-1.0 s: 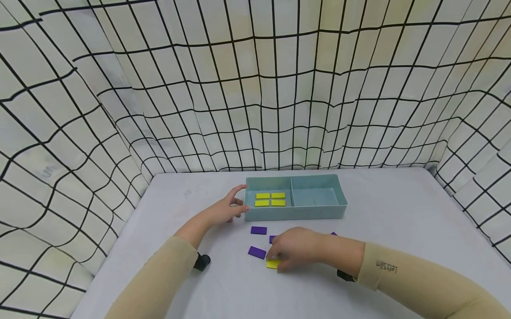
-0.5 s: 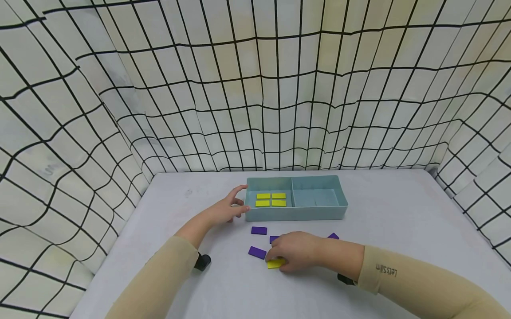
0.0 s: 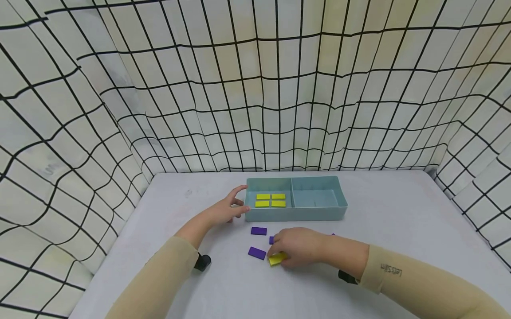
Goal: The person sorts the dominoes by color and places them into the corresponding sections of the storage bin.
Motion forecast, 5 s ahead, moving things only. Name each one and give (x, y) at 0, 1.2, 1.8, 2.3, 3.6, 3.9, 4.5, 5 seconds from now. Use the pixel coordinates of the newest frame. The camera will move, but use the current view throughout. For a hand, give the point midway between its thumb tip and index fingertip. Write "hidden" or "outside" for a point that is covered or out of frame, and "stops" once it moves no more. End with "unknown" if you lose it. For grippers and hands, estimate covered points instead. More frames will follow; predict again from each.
yellow domino: (276, 259) (283, 206) (278, 197) (277, 196) (268, 199) stops
right hand: (265, 261) (270, 206) (267, 199) (267, 197) (256, 198) (258, 197) (267, 197) (293, 212)

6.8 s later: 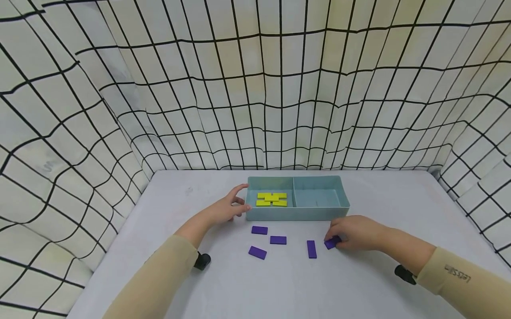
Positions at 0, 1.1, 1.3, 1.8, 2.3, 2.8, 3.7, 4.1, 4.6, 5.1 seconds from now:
purple domino: (332, 242) (337, 220) (336, 214) (329, 200) (322, 192) (314, 188) (305, 195) stops
right hand: (322, 244) (325, 222) (325, 217) (318, 203) (310, 195) (302, 192) (294, 197) (292, 196) (293, 196) (293, 191)

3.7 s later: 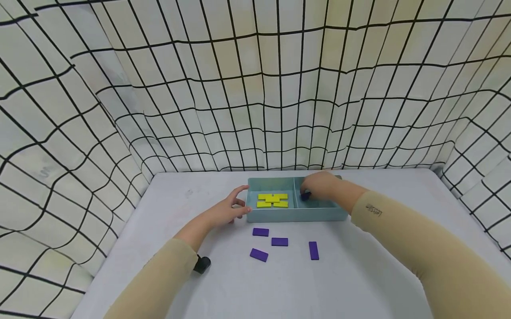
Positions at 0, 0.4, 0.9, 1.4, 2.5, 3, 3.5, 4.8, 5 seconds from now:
purple domino: (314, 251) (314, 251) (314, 251) (314, 251) (314, 251) (314, 251) (316, 254) (324, 220) (326, 209)
right hand: (295, 198) (293, 197) (294, 197) (294, 192) (305, 219) (304, 246) (304, 254) (311, 222) (314, 212)

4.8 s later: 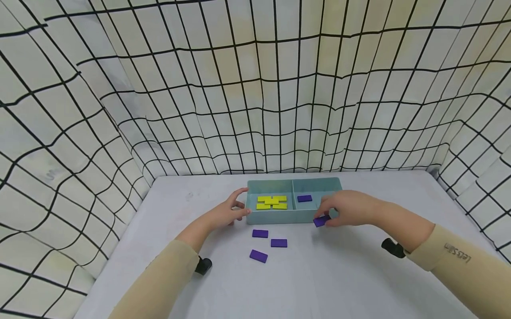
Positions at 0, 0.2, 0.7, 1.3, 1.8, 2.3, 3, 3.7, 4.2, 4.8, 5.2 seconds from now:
purple domino: (322, 221) (324, 210) (324, 201) (325, 196) (319, 198) stops
right hand: (310, 224) (313, 213) (312, 203) (315, 198) (309, 200) (310, 199) (306, 194) (309, 201) (302, 218) (279, 238) (271, 242)

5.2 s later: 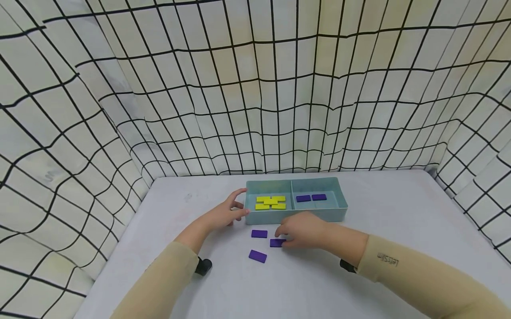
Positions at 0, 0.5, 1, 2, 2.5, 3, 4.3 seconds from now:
purple domino: (278, 243) (277, 242) (277, 241) (290, 214) (304, 198) (307, 201) (305, 204)
right hand: (270, 242) (266, 244) (266, 244) (278, 216) (293, 201) (296, 203) (293, 200)

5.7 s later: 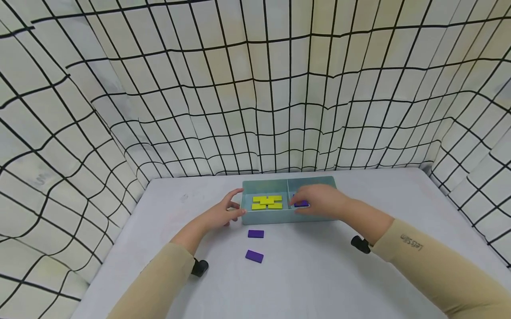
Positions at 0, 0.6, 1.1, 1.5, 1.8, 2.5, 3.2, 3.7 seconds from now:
purple domino: (254, 256) (254, 256) (254, 256) (254, 256) (253, 256) (255, 254) (263, 238) (284, 214)
right hand: (283, 210) (256, 228) (245, 246) (241, 256) (242, 259) (243, 258) (250, 240) (272, 217)

